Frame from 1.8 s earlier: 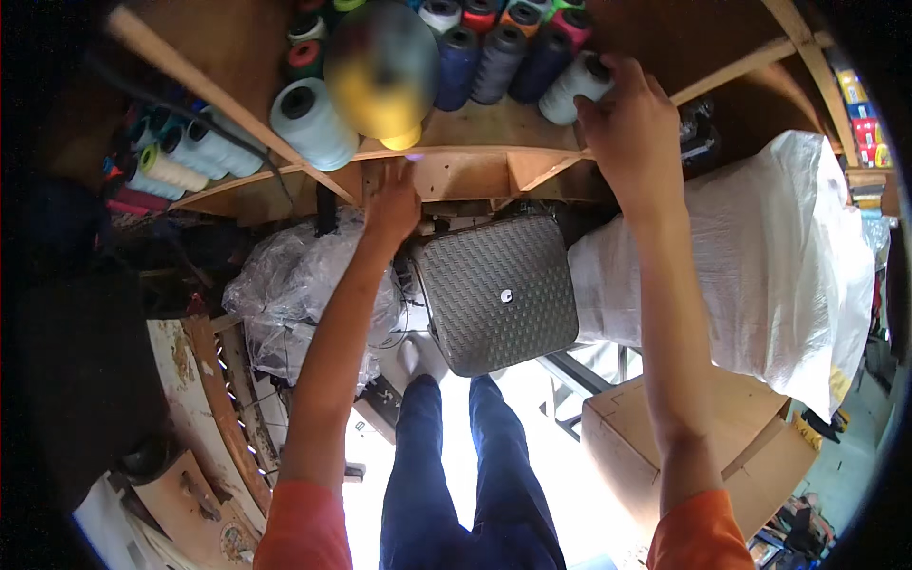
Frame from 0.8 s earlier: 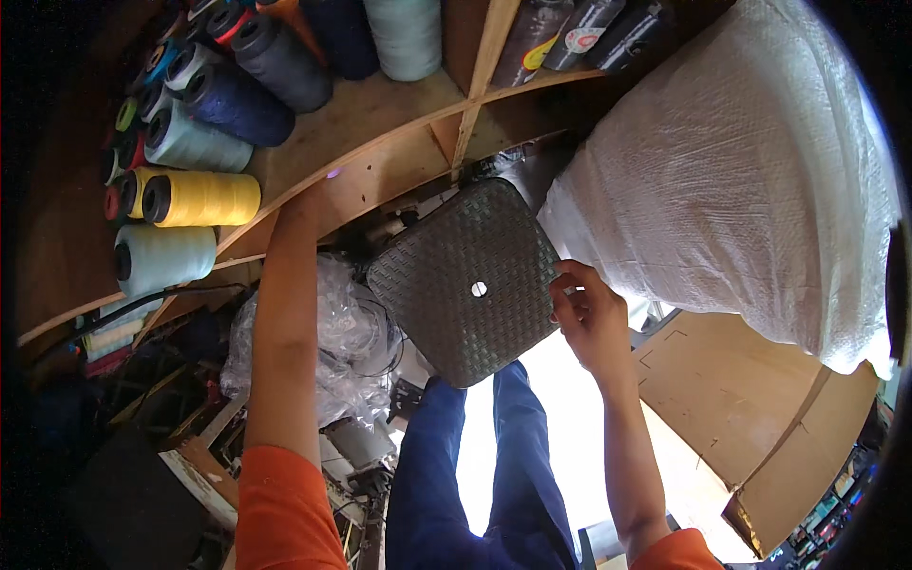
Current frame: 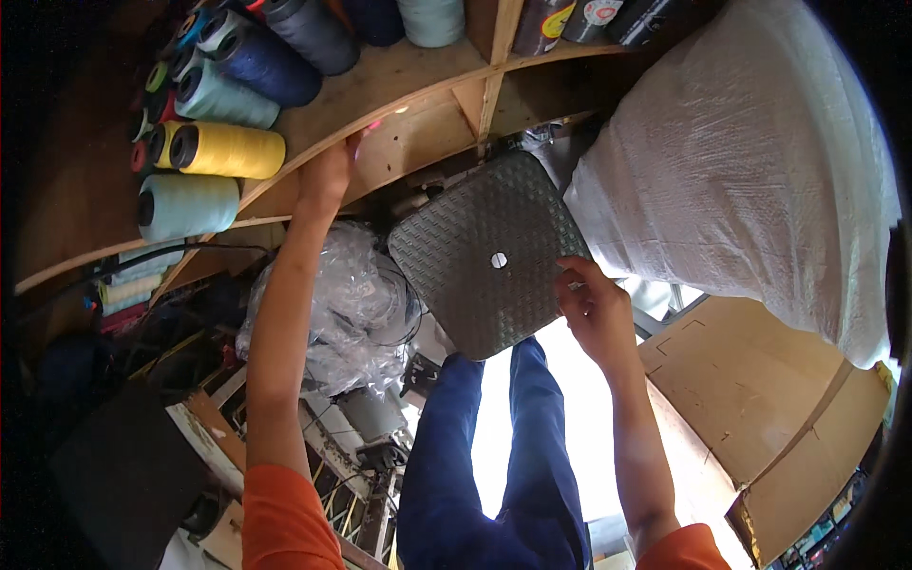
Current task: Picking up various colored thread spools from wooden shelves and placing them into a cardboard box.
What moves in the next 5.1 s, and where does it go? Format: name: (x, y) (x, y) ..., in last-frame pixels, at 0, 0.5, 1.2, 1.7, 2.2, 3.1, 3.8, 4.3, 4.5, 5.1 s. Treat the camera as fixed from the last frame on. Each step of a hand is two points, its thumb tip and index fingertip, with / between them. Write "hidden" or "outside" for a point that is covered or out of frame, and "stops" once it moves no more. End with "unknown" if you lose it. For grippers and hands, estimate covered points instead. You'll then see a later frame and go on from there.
bright pink thread spool: (369, 128) (362, 273) (281, 122) (268, 104) (252, 115) stops
cream thread spool with black core: hidden hidden (288, 381) (287, 390) (364, 367) (307, 77) stops
lavender thread spool: (355, 203) (376, 303) (338, 396) (338, 404) (380, 399) (372, 383) (399, 60) (367, 35) (351, 25) (351, 25)
left hand: (366, 125)/(351, 111) (369, 295)/(327, 257) (332, 390)/(243, 345) (332, 400)/(259, 355) (385, 399)/(324, 318) (379, 375)/(298, 292) (364, 61)/outside (338, 24)/outside (305, 39)/outside (404, 389)/(391, 360)
right hand: (565, 289)/(564, 258) (525, 328)/(522, 285) (291, 156)/(305, 82) (278, 141)/(305, 77) (404, 376)/(370, 316) (359, 114)/(375, 52) (373, 104)/(411, 23) (421, 173)/(426, 144) (401, 136)/(404, 118) (390, 94)/(400, 73)

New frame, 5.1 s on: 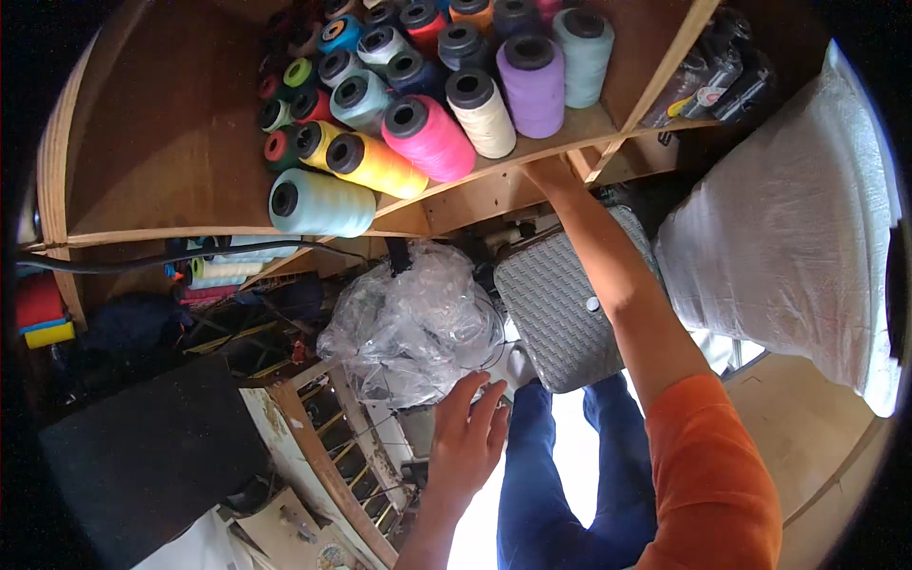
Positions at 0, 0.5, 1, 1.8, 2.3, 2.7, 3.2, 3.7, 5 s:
cream thread spool with green core: hidden (561, 240) (615, 387) outside hidden hidden hidden hidden hidden
left hand: (503, 409)/(499, 381) (541, 293)/(524, 223) (628, 378)/(607, 295) (610, 412)/(598, 344) (607, 401)/(589, 341) (596, 398)/(575, 341) (600, 392)/(582, 337) (594, 390)/(581, 337) (433, 182)/(416, 162)
right hand: (504, 137)/(512, 117) (561, 263)/(570, 205) (620, 448)/(638, 358) unknown

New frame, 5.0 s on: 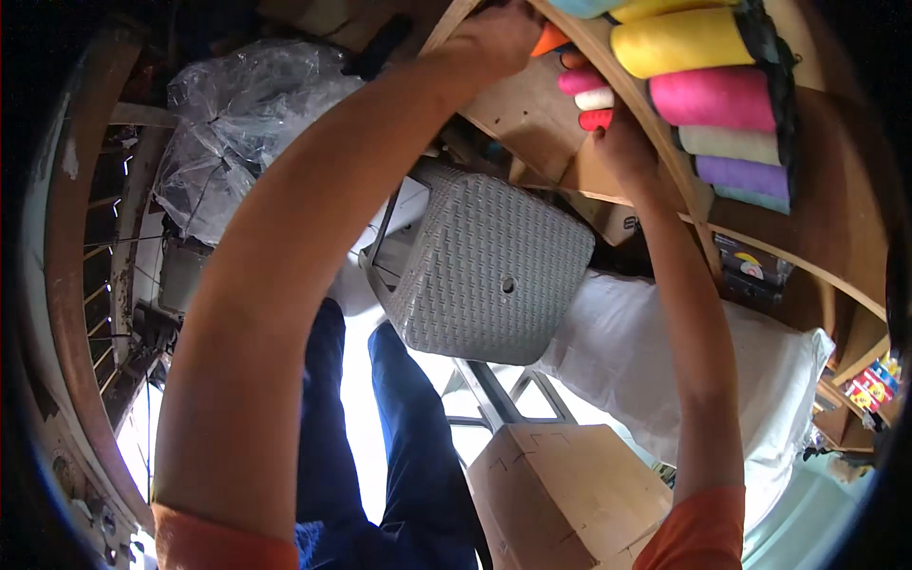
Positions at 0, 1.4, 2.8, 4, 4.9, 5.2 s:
lime green thread spool: hidden hidden (722, 513) (589, 565) stops
golden yellow thread spool: hidden hidden (678, 551) (580, 533) hidden hidden
maroon thread spool: hidden hidden outside (577, 563) hidden hidden
deep pink thread spool: (580, 81) (583, 88) outside (559, 546) hidden hidden
slim cream thread spool: (594, 98) (582, 106) outside (546, 558) hidden hidden
red thread spool: (596, 120) (589, 124) outside (515, 550) stops
left hand: (495, 51)/(504, 23) (532, 16)/(539, 2) (735, 547)/(758, 501) (578, 546)/(575, 540) outside outside
right hand: (596, 118)/(611, 85) (571, 90)/(600, 68) outside outside/(575, 563) (538, 494)/(550, 480) (558, 496)/(571, 483)

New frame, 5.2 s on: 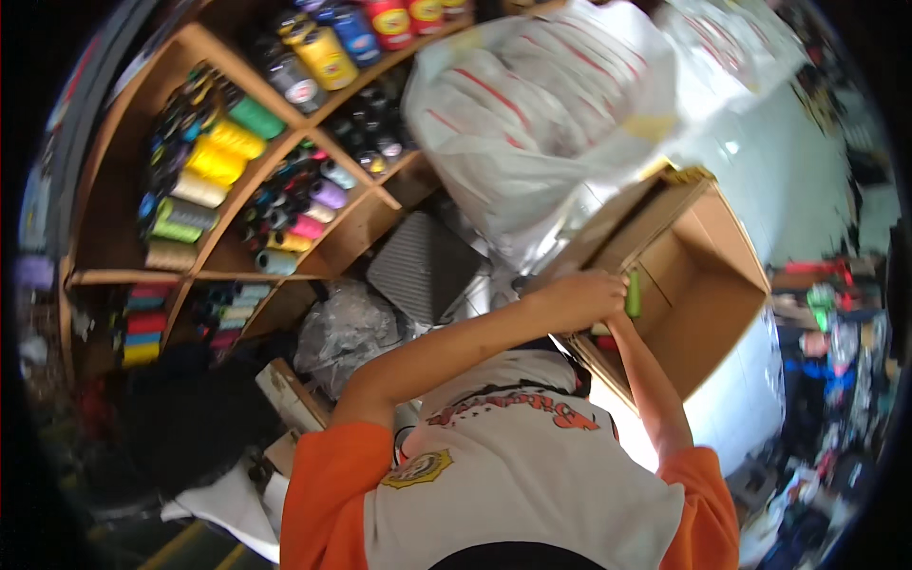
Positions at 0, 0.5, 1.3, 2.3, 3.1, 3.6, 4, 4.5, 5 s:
golden yellow thread spool: hidden hidden (647, 310) (392, 76) (432, 56) (430, 56) (354, 113) hidden hidden
maroon thread spool: hidden hidden (635, 368) (383, 210) (407, 208) (405, 205) (404, 188) (413, 77) hidden
left hand: (600, 311)/(610, 307) (607, 325)/(620, 319) (628, 340)/(662, 326) (413, 209)/(389, 198) (433, 208)/(410, 202) (428, 209)/(406, 202) (429, 191)/(404, 181) (419, 186)/(374, 174) (422, 207)/(386, 193)
right hand: (575, 285)/(574, 269) (583, 299)/(585, 284) (668, 332)/(674, 287) (393, 64)/(396, 54) (428, 48)/(412, 27) (411, 41)/(406, 28) (399, 156)/(396, 147) (411, 41)/(411, 41) (387, 76)/(386, 68)

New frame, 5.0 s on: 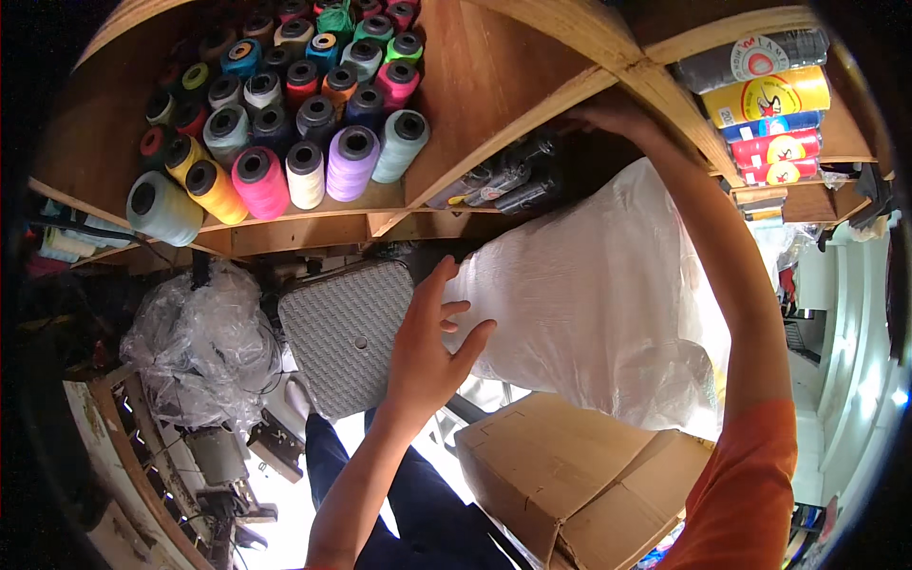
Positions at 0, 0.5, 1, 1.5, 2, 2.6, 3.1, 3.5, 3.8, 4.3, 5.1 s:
lime green thread spool: hidden hidden hidden (663, 545) (673, 535) outside (784, 558) hidden hidden hidden (389, 511)
deep pink thread spool: hidden hidden hidden (581, 518) (581, 518) (581, 518) (505, 460) (554, 482) (595, 498) (696, 526) (610, 117)
left hand: (486, 326)/(448, 257) (456, 326)/(427, 265) (625, 507)/(632, 501) (670, 534)/(676, 530) (648, 513)/(655, 488) (667, 534)/(664, 504) (704, 502)/(694, 478) (696, 502)/(680, 465) (693, 511)/(675, 462) unknown
right hand: (556, 99)/(557, 88) (570, 125)/(566, 107) (723, 470)/(715, 462) (571, 486)/(577, 477) (581, 479)/(572, 468) (643, 501)/(626, 484) (506, 478)/(505, 460) (528, 494)/(536, 468) (567, 493)/(574, 474) (711, 512)/(718, 485) (639, 107)/(642, 95)

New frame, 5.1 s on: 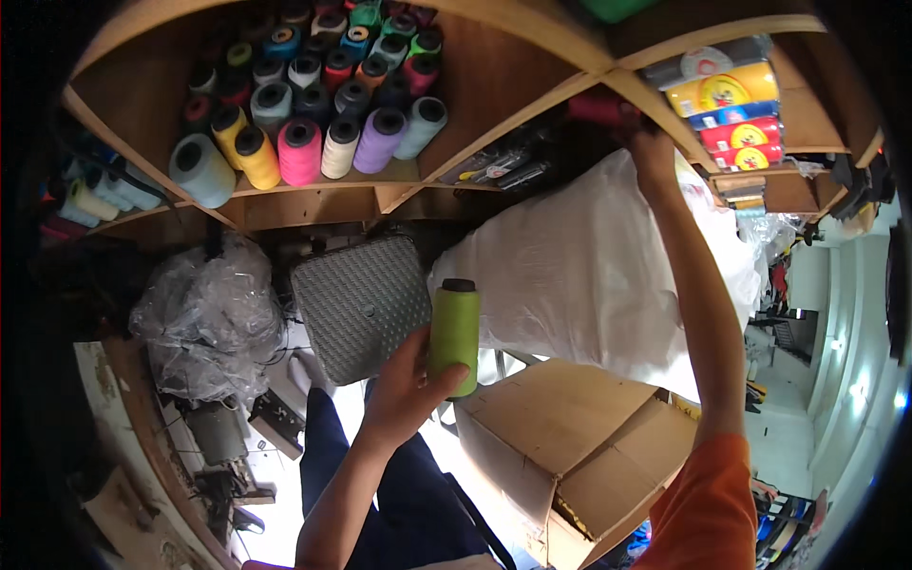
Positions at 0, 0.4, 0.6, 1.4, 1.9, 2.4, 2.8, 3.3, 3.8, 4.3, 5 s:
lime green thread spool: (455, 338) (466, 259) (470, 249) (495, 242) (578, 213) (608, 114) (611, 118) hidden hidden hidden hidden
deep pink thread spool: (600, 110) (583, 132) (579, 126) (557, 121) (558, 122) (560, 122) (561, 123) (561, 123) hidden hidden hidden
left hand: (464, 364)/(445, 322) (470, 326)/(449, 284) (467, 321)/(445, 279) (471, 316)/(448, 279) (498, 295)/(481, 239) (507, 288)/(454, 201) (473, 291)/(433, 215) (457, 277)/(423, 207) (465, 302)/(458, 249) (610, 471)/(635, 457) (643, 492)/(650, 487)
right hand: (625, 102)/(629, 92) (587, 103)/(599, 90) (580, 111)/(592, 87) (563, 106)/(565, 87) (559, 185)/(543, 172) (646, 114)/(635, 115) (619, 101)/(634, 78) (586, 113)/(596, 85) (605, 117)/(604, 97) (703, 451)/(698, 438) (498, 464)/(513, 441)

